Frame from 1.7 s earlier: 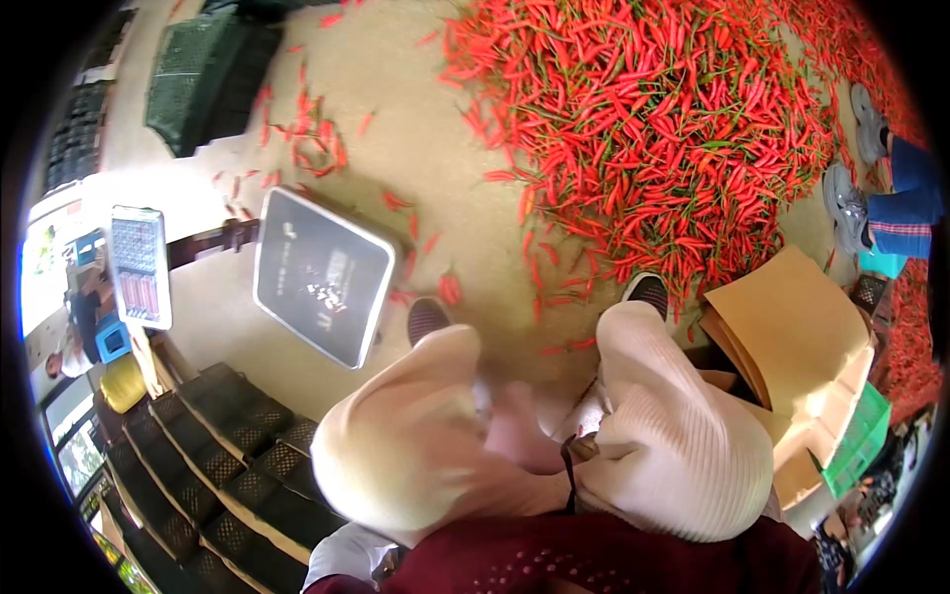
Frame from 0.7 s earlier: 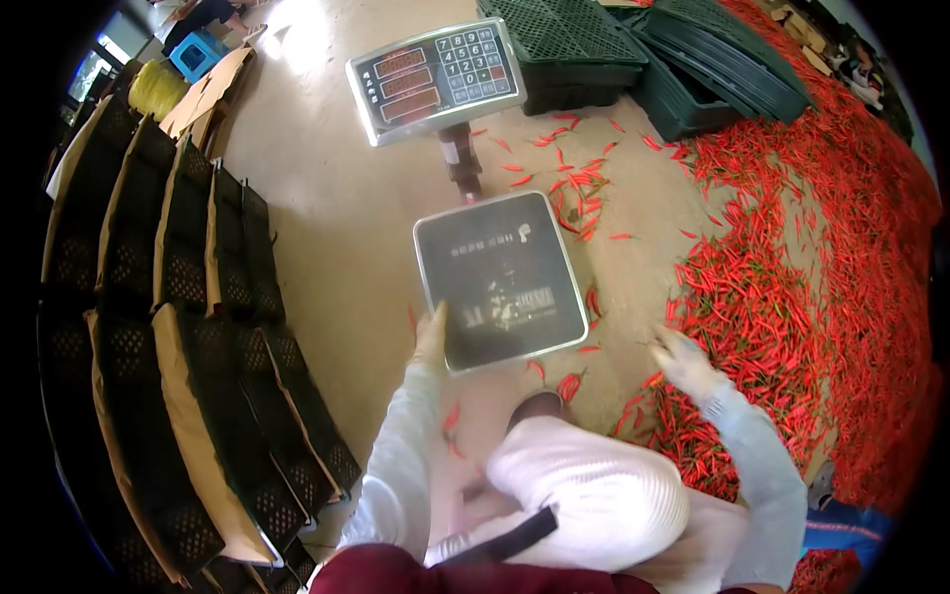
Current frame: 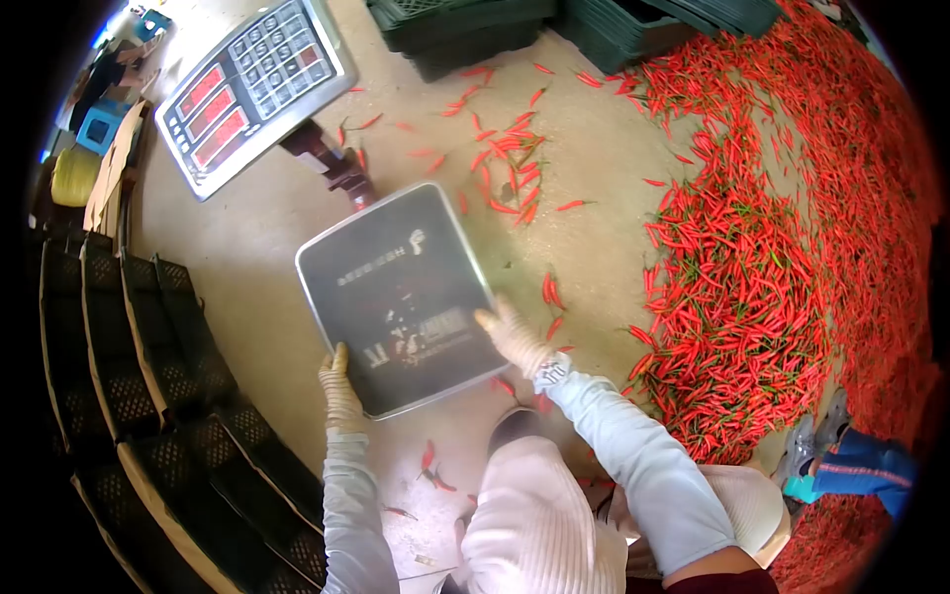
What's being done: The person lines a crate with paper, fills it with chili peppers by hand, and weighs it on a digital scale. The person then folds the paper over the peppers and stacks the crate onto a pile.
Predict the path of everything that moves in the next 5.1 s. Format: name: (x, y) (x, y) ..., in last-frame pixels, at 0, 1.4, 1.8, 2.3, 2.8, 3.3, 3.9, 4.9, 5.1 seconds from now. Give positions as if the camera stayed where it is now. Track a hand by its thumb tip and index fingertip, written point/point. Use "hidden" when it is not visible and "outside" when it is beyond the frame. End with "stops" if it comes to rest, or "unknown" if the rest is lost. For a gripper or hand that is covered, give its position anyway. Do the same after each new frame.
digital platform scale: (398, 290) (372, 289) stops
crate lined with brown paper: (772, 542) (772, 542) (772, 542) (772, 542) (772, 542) outside outside outside outside
small cluster of loose red chilies: (512, 163) (512, 163) (512, 163) (706, 290) hidden hidden hidden hidden hidden
left hand: (337, 346)/(346, 345) (586, 409)/(595, 386) (452, 164)/(416, 157) (693, 306)/(693, 280) (673, 359)/(676, 329) (673, 328)/(671, 299) (729, 558)/(722, 531) (763, 574)/(753, 561) (775, 581)/(776, 561)
right hand: (472, 307)/(481, 292) (645, 318)/(653, 305) (602, 344)/(609, 321) (594, 347)/(599, 324) (691, 352)/(684, 331) outside/(788, 590) outside outside outside

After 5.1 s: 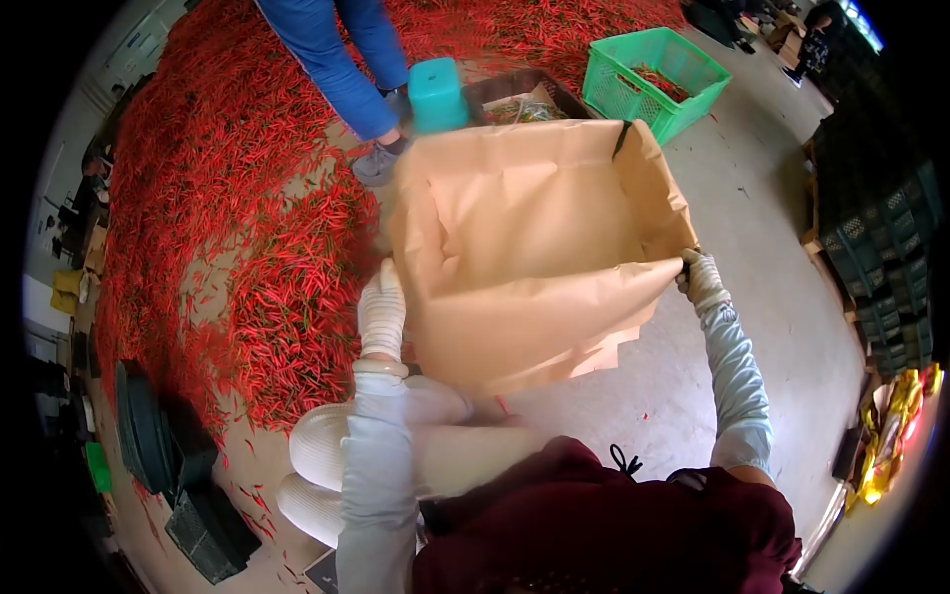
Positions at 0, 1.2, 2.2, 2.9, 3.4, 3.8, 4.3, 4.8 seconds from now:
crate lined with brown paper: (534, 241) (218, 328) (270, 501) (288, 470) (289, 481) stops
handful of red chili peppers: hidden hidden hidden hidden (273, 302) (275, 291) (247, 362) (295, 474)
left hand: (382, 260)/(377, 264) (207, 459)/(208, 452) (298, 514)/(303, 515) (301, 452)/(313, 443) (237, 333)/(238, 349) (271, 307)/(258, 316) (232, 401)/(230, 401) (291, 495)/(282, 492)
right hand: (685, 250)/(684, 254) (414, 96)/(415, 106) (268, 456)/(254, 442) (261, 339)/(261, 326) (296, 226)/(314, 220) (268, 270)/(285, 261) (233, 356)/(239, 358) (262, 421)/(258, 410)

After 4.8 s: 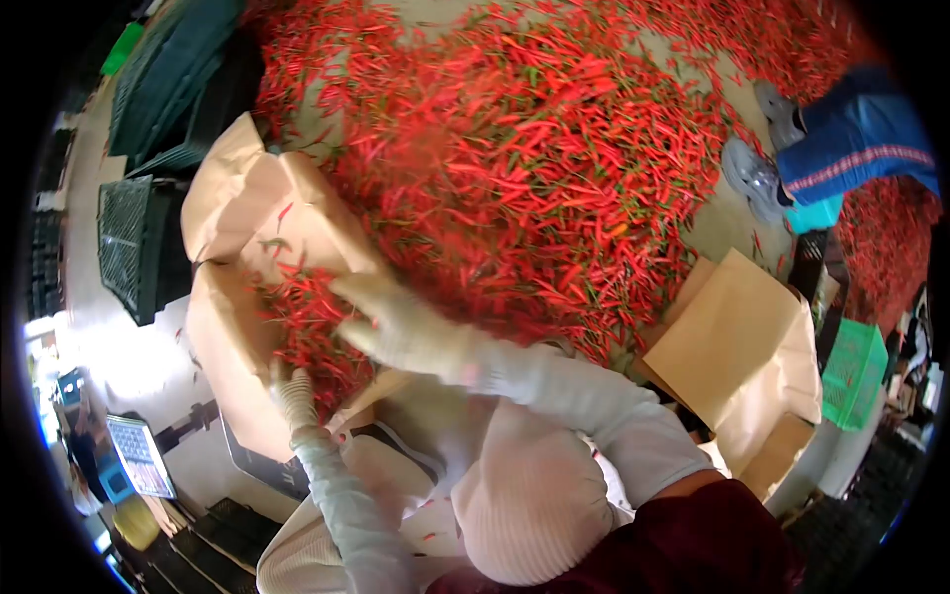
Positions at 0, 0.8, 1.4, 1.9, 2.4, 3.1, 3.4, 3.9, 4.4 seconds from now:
handful of red chili peppers: hidden (542, 239) (486, 243) (255, 257) (277, 264) hidden hidden hidden hidden
handful of red chili peppers: hidden hidden hidden hidden (501, 182) (490, 155) (494, 169) (462, 208) (247, 295)
left hand: (291, 364)/(277, 345) (474, 216)/(448, 221) (425, 228)/(425, 218) (187, 293)/(208, 274) (364, 160)/(343, 167) (426, 125)/(405, 136) (439, 155)/(443, 152) (379, 203)/(401, 194) (228, 307)/(225, 296)
right hand: (376, 309)/(377, 270) (617, 203)/(590, 209) (563, 208)/(537, 211) (249, 259)/(254, 238) (672, 162)/(680, 172) (576, 153)/(550, 161) (564, 216)/(551, 179) (555, 214)/(528, 209) (281, 286)/(289, 241)

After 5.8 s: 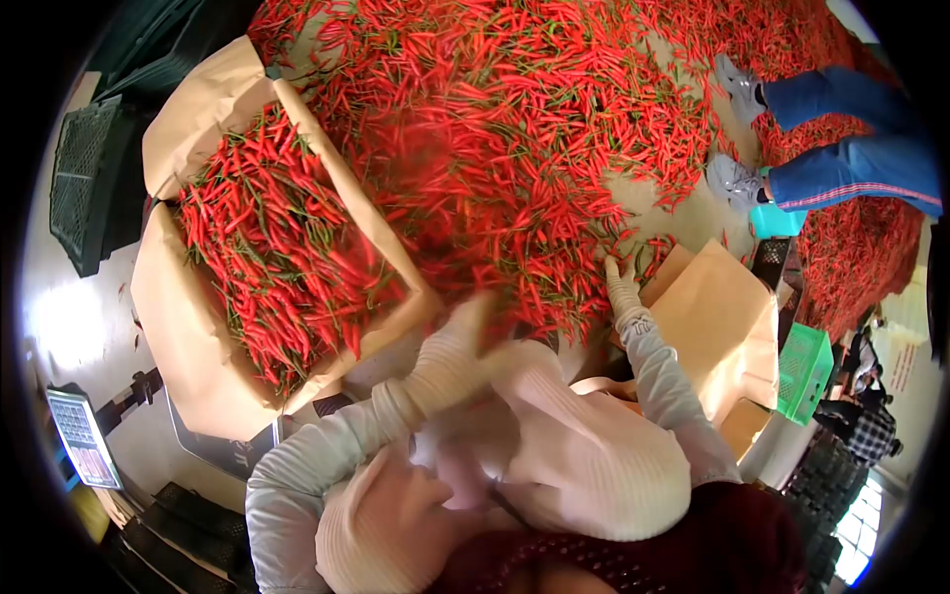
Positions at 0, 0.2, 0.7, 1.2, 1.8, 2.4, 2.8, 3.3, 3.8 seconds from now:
handful of red chili peppers: (527, 260) (527, 260) (507, 239) (395, 170) (197, 216) (209, 182) (217, 171) hidden hidden
left hand: (516, 326)/(498, 277) (460, 182)/(418, 149) (499, 206)/(460, 186) (368, 187)/(347, 156) (229, 227)/(201, 194) (197, 182)/(181, 169) (198, 199)/(170, 188) (443, 82)/(407, 66) (506, 117)/(484, 125)
right hand: (608, 256)/(629, 262) (600, 267)/(610, 267) (554, 223)/(528, 224) (446, 173)/(419, 163) (257, 229)/(229, 181) (239, 174)/(223, 140) (259, 204)/(238, 175) (610, 163)/(619, 176) (553, 121)/(552, 131)

